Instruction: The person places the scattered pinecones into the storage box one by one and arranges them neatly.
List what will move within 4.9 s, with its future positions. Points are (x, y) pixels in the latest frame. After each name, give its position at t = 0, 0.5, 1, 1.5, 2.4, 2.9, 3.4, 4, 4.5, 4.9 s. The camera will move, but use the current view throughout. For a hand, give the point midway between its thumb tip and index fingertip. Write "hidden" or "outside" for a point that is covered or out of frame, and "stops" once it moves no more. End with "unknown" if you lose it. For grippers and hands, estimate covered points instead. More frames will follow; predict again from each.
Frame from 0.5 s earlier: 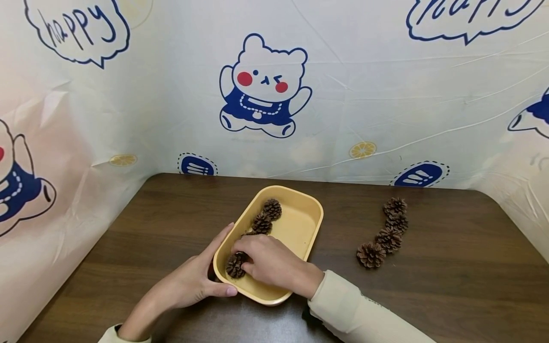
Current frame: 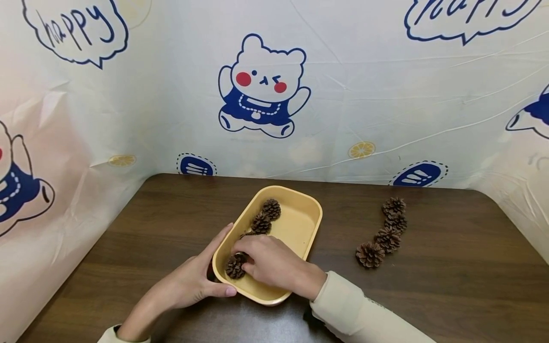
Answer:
right hand: (228, 262) (239, 258) (255, 253) (281, 251) (327, 246) (345, 244) (355, 250) (361, 251) (361, 255) (358, 256)

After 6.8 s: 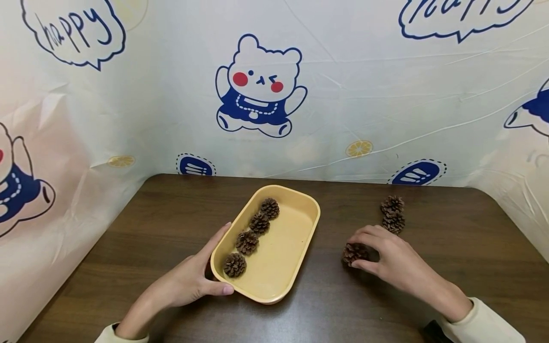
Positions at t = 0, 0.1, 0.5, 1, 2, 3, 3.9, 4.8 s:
large brown pinecone: (356, 254) (355, 254) (349, 252) (338, 249) (291, 247) (262, 263) (258, 274) (259, 276)
right hand: (341, 256) (340, 255) (333, 254) (322, 249) (277, 250) (248, 269) (246, 280) (247, 277)

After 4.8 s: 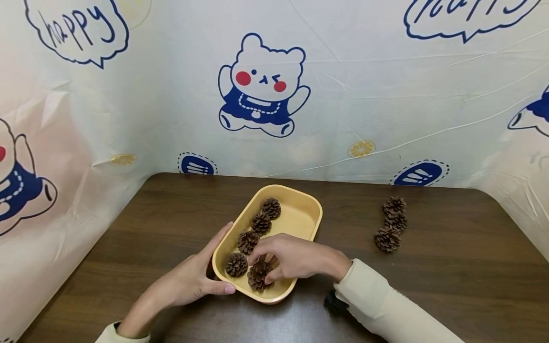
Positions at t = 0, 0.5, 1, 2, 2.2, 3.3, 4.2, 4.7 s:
right hand: (249, 277) (252, 276) (249, 278) (249, 278) (249, 278) (264, 263) (314, 236) (341, 230)

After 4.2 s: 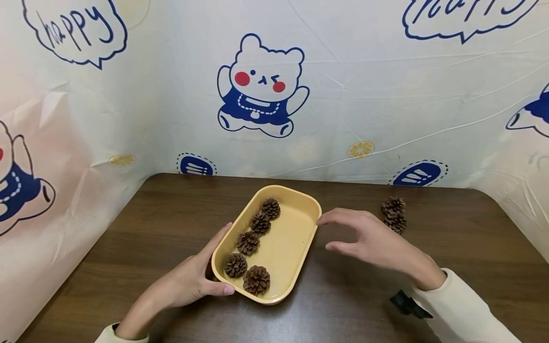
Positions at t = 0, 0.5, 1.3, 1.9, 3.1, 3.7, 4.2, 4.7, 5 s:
right hand: (313, 236) (340, 231) (375, 230) (381, 231) (381, 237) (382, 238) (382, 239) stops

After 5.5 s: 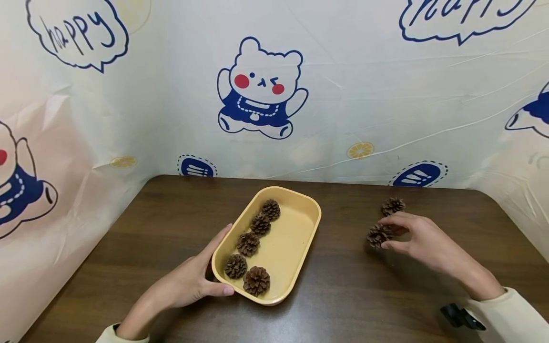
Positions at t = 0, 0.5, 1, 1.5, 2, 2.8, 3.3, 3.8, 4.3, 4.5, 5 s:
dark brown pinecone: (379, 236) (370, 235) (351, 231) (329, 230) (309, 233) (282, 243) (275, 246) (273, 246) (273, 248) stops
right hand: (370, 234) (360, 234) (343, 232) (321, 231) (300, 233) (271, 243) (264, 246) (262, 246) (262, 248) stops

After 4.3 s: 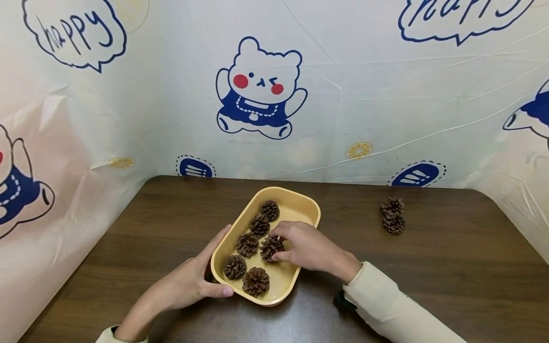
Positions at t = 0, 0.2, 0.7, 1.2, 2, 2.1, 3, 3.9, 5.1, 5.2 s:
right hand: (262, 248) (261, 249) (260, 252) (261, 253) (260, 254) (260, 254) (261, 254) (259, 252) (274, 241) (276, 240)

